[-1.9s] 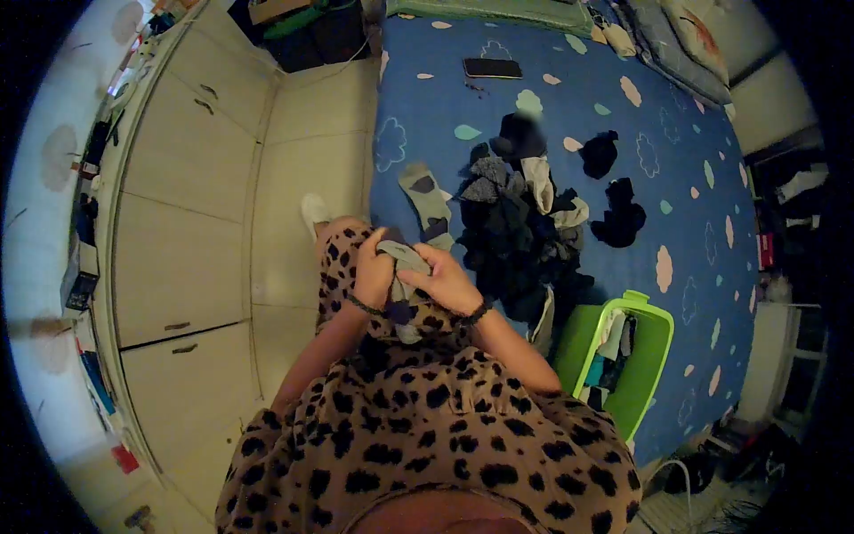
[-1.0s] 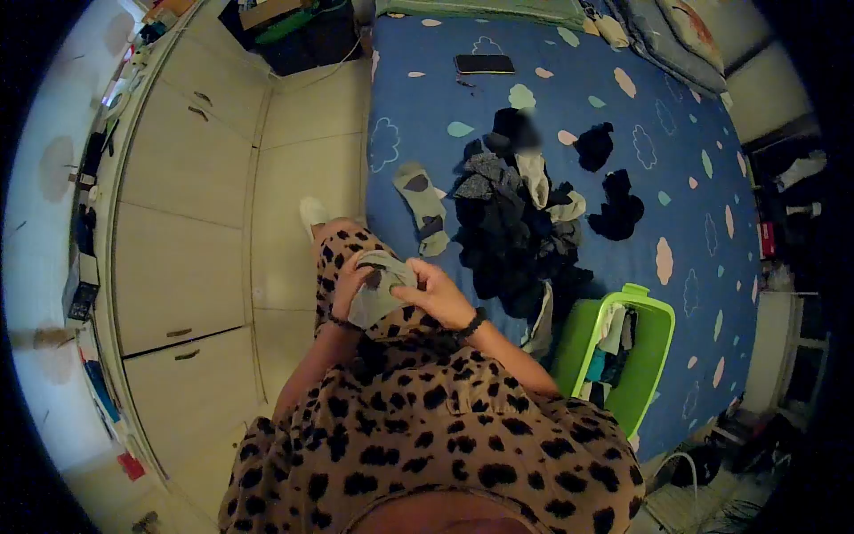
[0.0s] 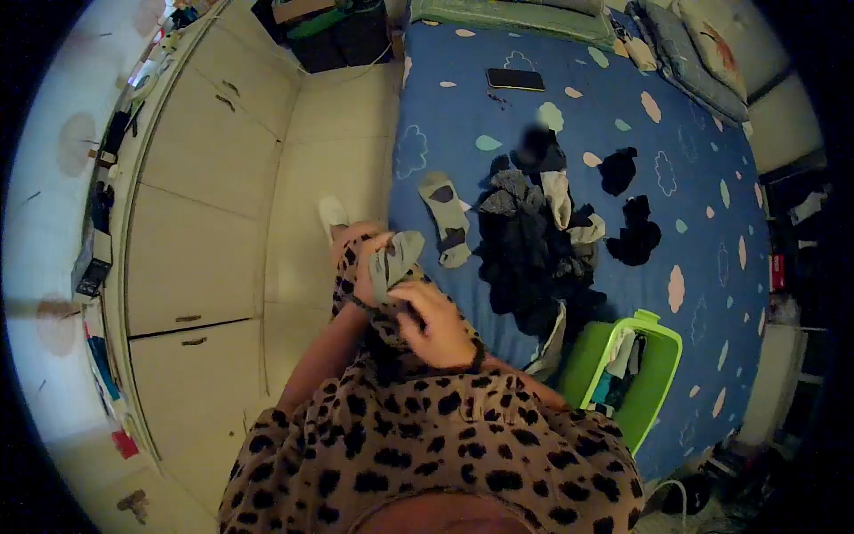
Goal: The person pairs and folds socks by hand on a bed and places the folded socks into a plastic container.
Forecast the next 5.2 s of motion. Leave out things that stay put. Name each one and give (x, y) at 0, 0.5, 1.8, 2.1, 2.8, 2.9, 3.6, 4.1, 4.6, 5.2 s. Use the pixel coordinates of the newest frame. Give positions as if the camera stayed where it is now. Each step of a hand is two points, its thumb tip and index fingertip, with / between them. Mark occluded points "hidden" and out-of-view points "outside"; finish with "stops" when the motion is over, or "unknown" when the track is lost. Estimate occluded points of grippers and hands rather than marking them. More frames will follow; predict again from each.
grey ankle sock with dark patches: (392, 264) (398, 289) (429, 232) (429, 232) (387, 262) (387, 265) (360, 246) (367, 246) (376, 275) (380, 263)
left hand: (397, 249)/(399, 249) (398, 274)/(390, 277) (362, 284)/(350, 293) (400, 235)/(388, 228) (331, 292)/(331, 273) (348, 290)/(342, 267) (331, 229)/(329, 223) (353, 231)/(345, 224) (344, 238)/(344, 239) (374, 273)/(381, 257)
right hand: (408, 305)/(407, 289) (430, 274)/(429, 269) (411, 278)/(414, 278) (450, 249)/(454, 247) (438, 219)/(417, 217) (435, 227)/(412, 227) (413, 221)/(405, 226) (377, 241)/(374, 219) (368, 247)/(373, 221) (375, 203)/(378, 203)

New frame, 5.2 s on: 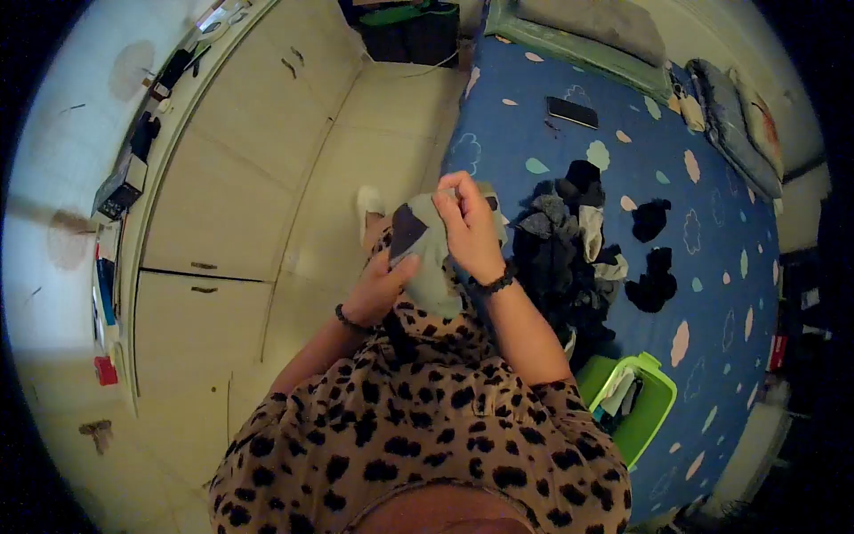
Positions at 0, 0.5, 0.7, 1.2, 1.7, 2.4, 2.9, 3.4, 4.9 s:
grey ankle sock with dark patches: (427, 251) (401, 260) (398, 261) (403, 261) (403, 266) (406, 270) (407, 269) (416, 266) (413, 274)
left hand: (418, 259)/(426, 247) (389, 277)/(383, 279) (386, 275)/(387, 275) (409, 282)/(405, 272) (409, 292)/(399, 276) (420, 310)/(401, 273) (419, 323)/(412, 273) (424, 322)/(411, 247) (462, 255)/(464, 224)
right hand: (437, 194)/(439, 195) (416, 198)/(420, 196) (424, 222)/(428, 219) (415, 300)/(429, 302) (419, 274)/(427, 277) (430, 246)/(436, 254) (423, 227)/(430, 231) (431, 214)/(434, 223) (497, 219)/(491, 220)

